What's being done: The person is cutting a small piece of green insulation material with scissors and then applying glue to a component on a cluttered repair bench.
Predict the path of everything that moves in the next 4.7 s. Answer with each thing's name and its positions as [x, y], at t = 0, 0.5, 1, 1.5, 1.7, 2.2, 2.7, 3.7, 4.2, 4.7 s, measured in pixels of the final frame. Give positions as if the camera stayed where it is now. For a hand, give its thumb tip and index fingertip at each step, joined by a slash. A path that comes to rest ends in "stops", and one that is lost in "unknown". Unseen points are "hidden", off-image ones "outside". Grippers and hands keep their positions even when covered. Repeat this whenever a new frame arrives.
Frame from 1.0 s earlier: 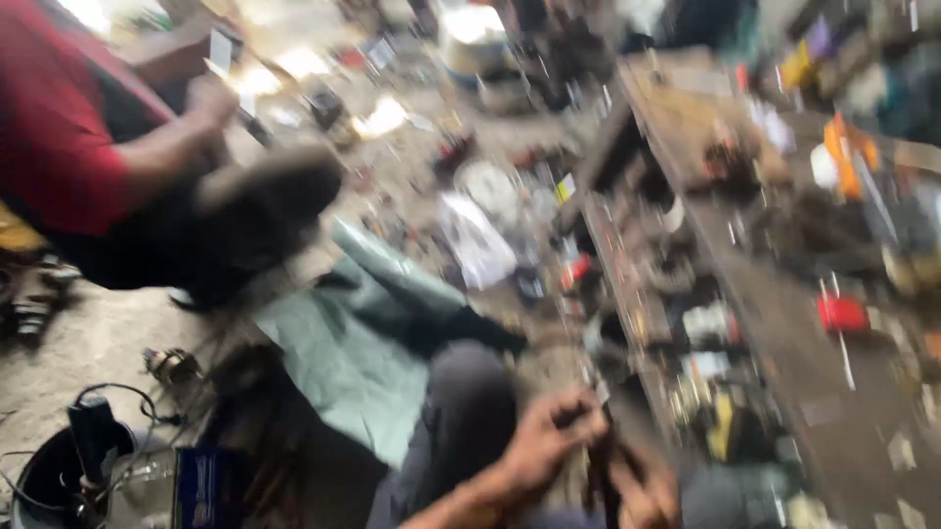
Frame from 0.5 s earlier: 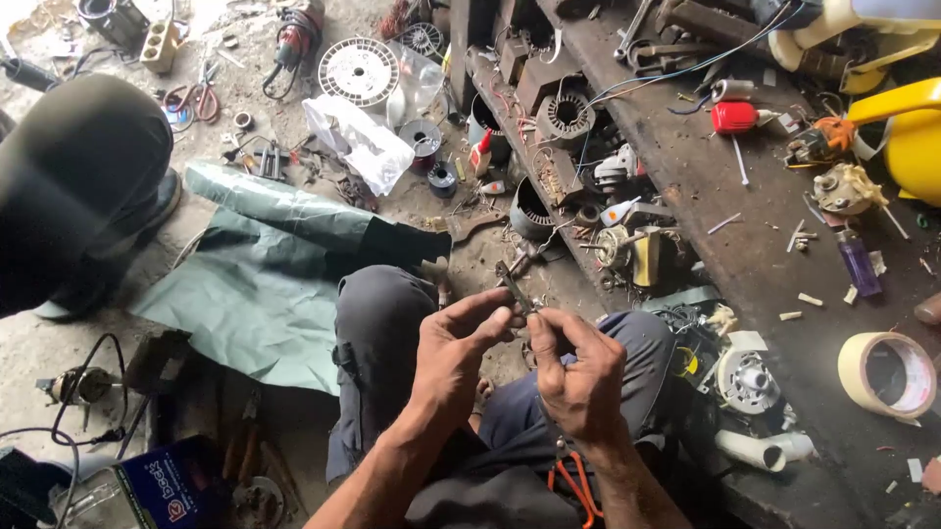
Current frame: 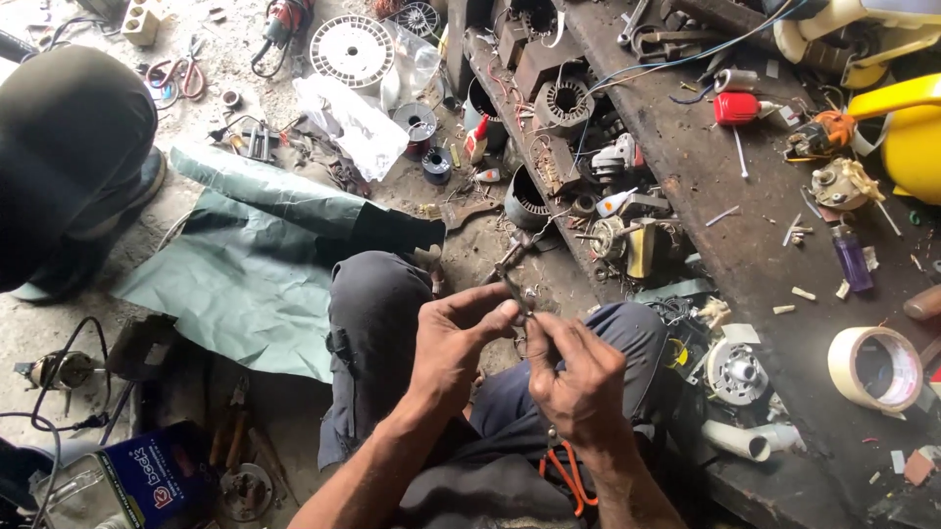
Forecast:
orange-handled scissors: [562, 467] [562, 467] [558, 450] [580, 421] [519, 368] [482, 332] [474, 324] [478, 332] [501, 296] [521, 321]
small green insulation piece: [515, 294] [508, 302] [505, 310] [404, 309] [404, 303] [396, 299] [391, 296] [399, 294] [443, 332] [440, 328]
left hand: [516, 307]/[516, 289] [510, 305]/[523, 319] [506, 323]/[515, 324] [410, 322]/[417, 321] [406, 314]/[414, 316] [398, 312]/[407, 317] [393, 312]/[402, 320] [405, 314]/[405, 333] [435, 350]/[443, 345] [440, 354]/[444, 346]
right hand: [531, 325]/[532, 316] [518, 352]/[519, 351] [560, 484]/[575, 441] [588, 407]/[589, 380] [521, 378]/[500, 336] [489, 348]/[456, 322] [469, 343]/[440, 317] [480, 342]/[445, 310] [470, 326]/[479, 269] [469, 334]/[503, 296]

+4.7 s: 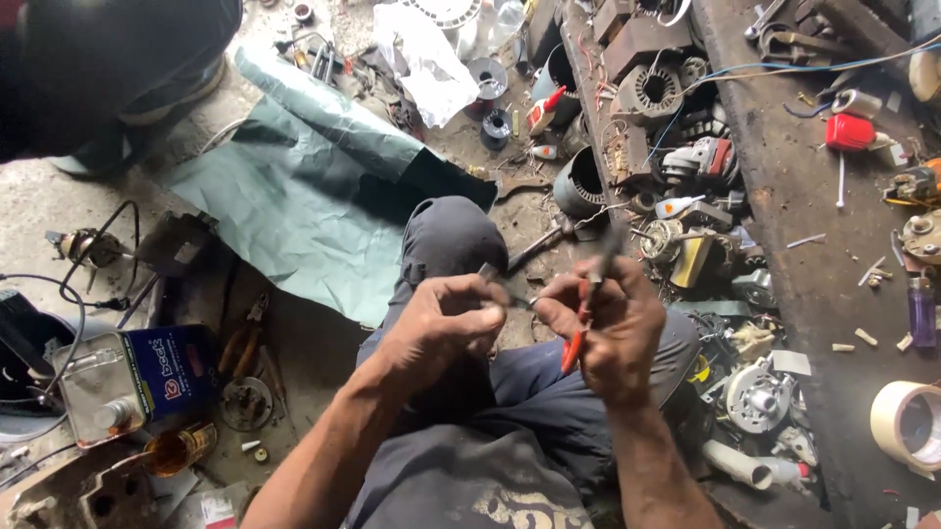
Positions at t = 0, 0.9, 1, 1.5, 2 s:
orange-handled scissors: [587, 301] [572, 327] [566, 332] [907, 402] outside
small green insulation piece: [507, 289] [514, 306] [513, 302] [705, 248] [847, 217]
left hand: [504, 315]/[506, 308] [507, 317]/[528, 314] [508, 316]/[524, 318] [706, 263]/[706, 269] [795, 206]/[818, 165]
right hand: [535, 302]/[578, 271] [563, 337]/[576, 341] [567, 351]/[555, 303] [925, 397]/outside outside

